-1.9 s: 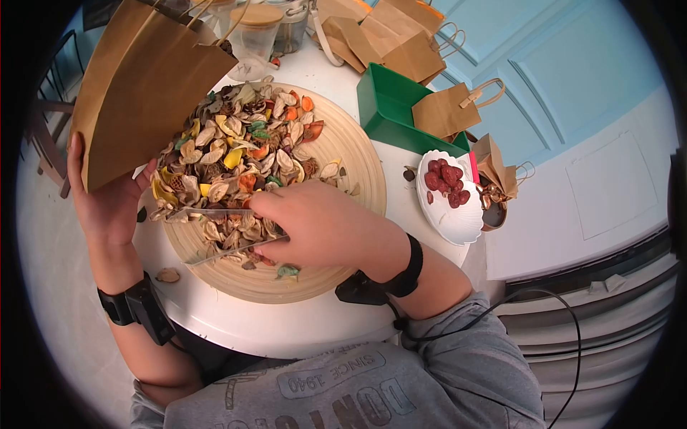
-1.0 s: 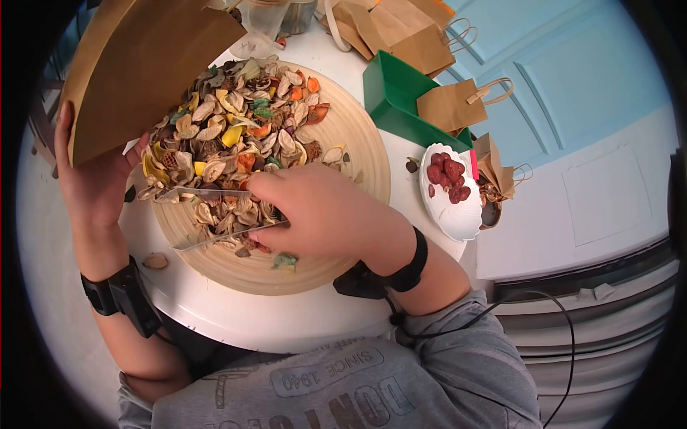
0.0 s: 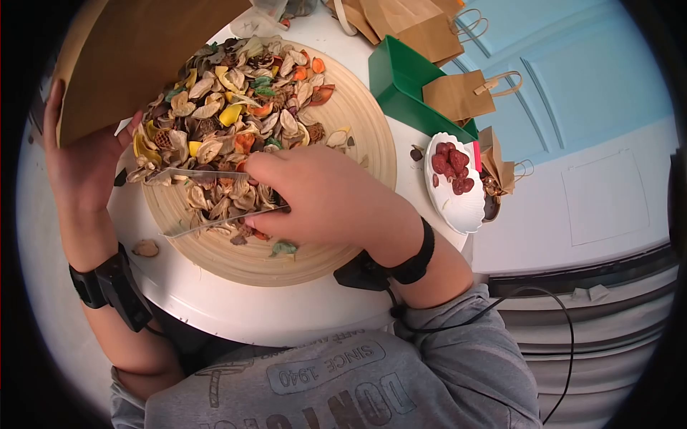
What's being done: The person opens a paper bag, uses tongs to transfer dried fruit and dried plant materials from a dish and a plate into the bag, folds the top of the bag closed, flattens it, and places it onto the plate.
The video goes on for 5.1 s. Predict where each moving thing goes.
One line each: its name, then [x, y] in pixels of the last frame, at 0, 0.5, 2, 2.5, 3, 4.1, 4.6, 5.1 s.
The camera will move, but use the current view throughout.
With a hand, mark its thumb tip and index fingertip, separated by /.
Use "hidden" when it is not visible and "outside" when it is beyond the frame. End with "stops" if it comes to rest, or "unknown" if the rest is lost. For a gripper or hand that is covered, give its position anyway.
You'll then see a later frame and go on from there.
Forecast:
brown paper bag with handles: [134, 51] [141, 31] [142, 29] [138, 29] [136, 39] [111, 82] [106, 91] [99, 113]
right hand: [258, 224]/[272, 188] [256, 223]/[269, 186] [257, 225]/[269, 187] [256, 224]/[270, 187] [256, 224]/[268, 186] [256, 221]/[260, 181] [257, 219]/[260, 180] [257, 220]/[268, 187]

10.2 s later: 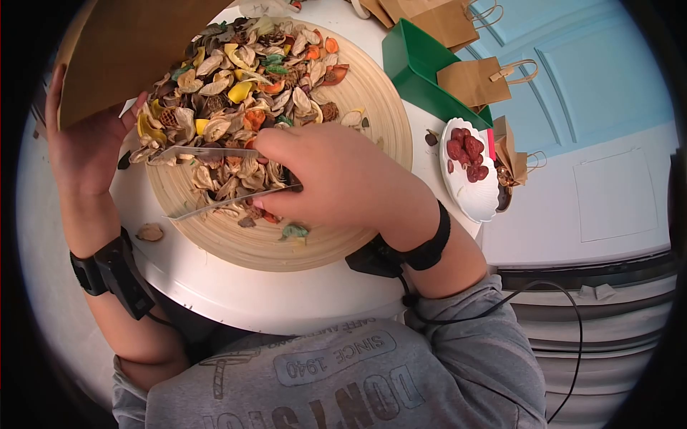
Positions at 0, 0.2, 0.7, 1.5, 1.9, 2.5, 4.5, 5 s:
brown paper bag with handles: [129, 45] [128, 47] [122, 56] [115, 68] [111, 71] [105, 85] hidden hidden
left hand: [64, 83]/[99, 49] [62, 85]/[99, 51] [67, 87]/[97, 52] [65, 98]/[101, 60] [53, 85]/[101, 42] unknown
right hand: [266, 203]/[281, 166] [263, 204]/[275, 163] [265, 202]/[274, 163] [264, 200]/[272, 158] [267, 200]/[276, 159] [267, 197]/[279, 159] [272, 197]/[273, 152] [273, 195]/[275, 152]

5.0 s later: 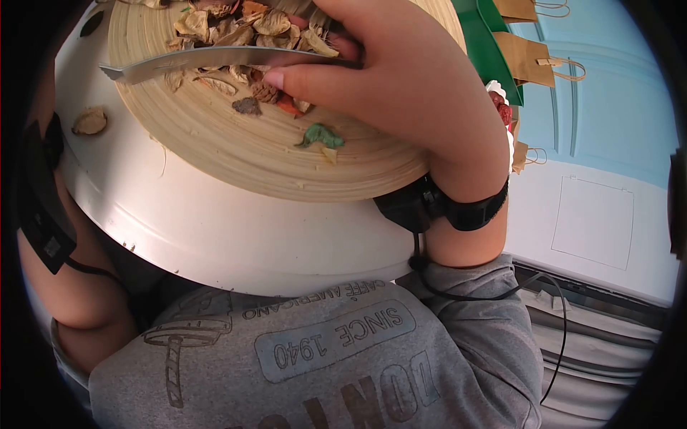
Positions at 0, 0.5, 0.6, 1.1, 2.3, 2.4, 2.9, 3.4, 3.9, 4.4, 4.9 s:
right hand: [282, 84]/[304, 21] [278, 87]/[317, 37] [272, 82]/[315, 35] [270, 84]/[308, 30] [269, 84]/[308, 30] [270, 84]/[310, 30] [270, 83]/[313, 32] [270, 86]/[302, 30] [273, 87]/[297, 28] [271, 87]/[304, 31] [272, 86]/[306, 31]

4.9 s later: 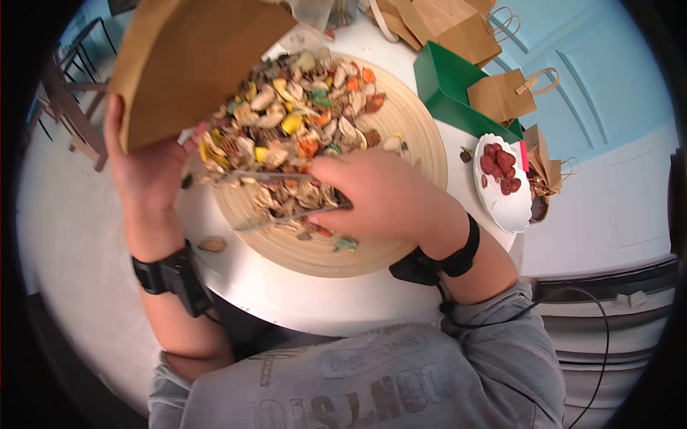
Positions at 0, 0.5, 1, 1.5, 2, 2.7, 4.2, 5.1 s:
brown paper bag with handles: [193, 59] [192, 50] [191, 49] [140, 53] [196, 192] [145, 44] [243, 125] [199, 147]
metal tongs: [284, 197] [283, 197] [284, 198] [279, 198] [278, 199] [277, 199] [505, 162] [487, 200]
left hand: [114, 104]/[155, 74] [112, 98]/[156, 73] [111, 98]/[155, 74] [75, 132]/[112, 85] [83, 146]/[142, 100] [79, 123]/[132, 63] [122, 120]/[197, 70] [87, 147]/[141, 70]
right hand: [316, 219]/[324, 184] [320, 221]/[330, 189] [318, 221]/[331, 188] [317, 225]/[329, 189] [313, 221]/[310, 186] [317, 224]/[329, 189] [514, 218]/[526, 137] [504, 232]/[515, 162]

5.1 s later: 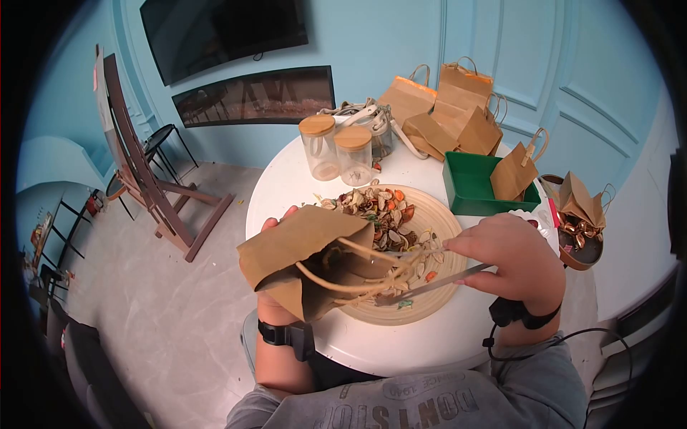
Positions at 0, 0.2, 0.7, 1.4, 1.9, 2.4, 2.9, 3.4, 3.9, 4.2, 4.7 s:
brown paper bag with handles: [311, 257] [307, 258] [329, 258] [316, 259] [322, 263] [312, 241] [301, 232] [315, 234] [339, 256] [346, 267] [351, 267]
metal tongs: [440, 267] [438, 270] [430, 275] [453, 282] [438, 265] [454, 211] [465, 183] [433, 234] [421, 255] [413, 270] [412, 272]
left hand: [244, 251]/[273, 217] [247, 251]/[274, 217] [257, 250]/[291, 218] [244, 246]/[282, 217] [246, 250]/[288, 217] [243, 244]/[275, 213] [239, 242]/[268, 213] [245, 241]/[274, 215] [269, 248]/[299, 217] [280, 254]/[310, 221] [286, 255]/[316, 222]
right hand: [459, 281]/[451, 245] [461, 287]/[446, 253] [459, 286]/[443, 253] [475, 295]/[454, 262] [463, 282]/[445, 248] [467, 238]/[465, 198] [480, 210]/[487, 176] [453, 257]/[451, 223] [440, 272]/[429, 236] [426, 275]/[418, 240] [417, 270]/[422, 248]

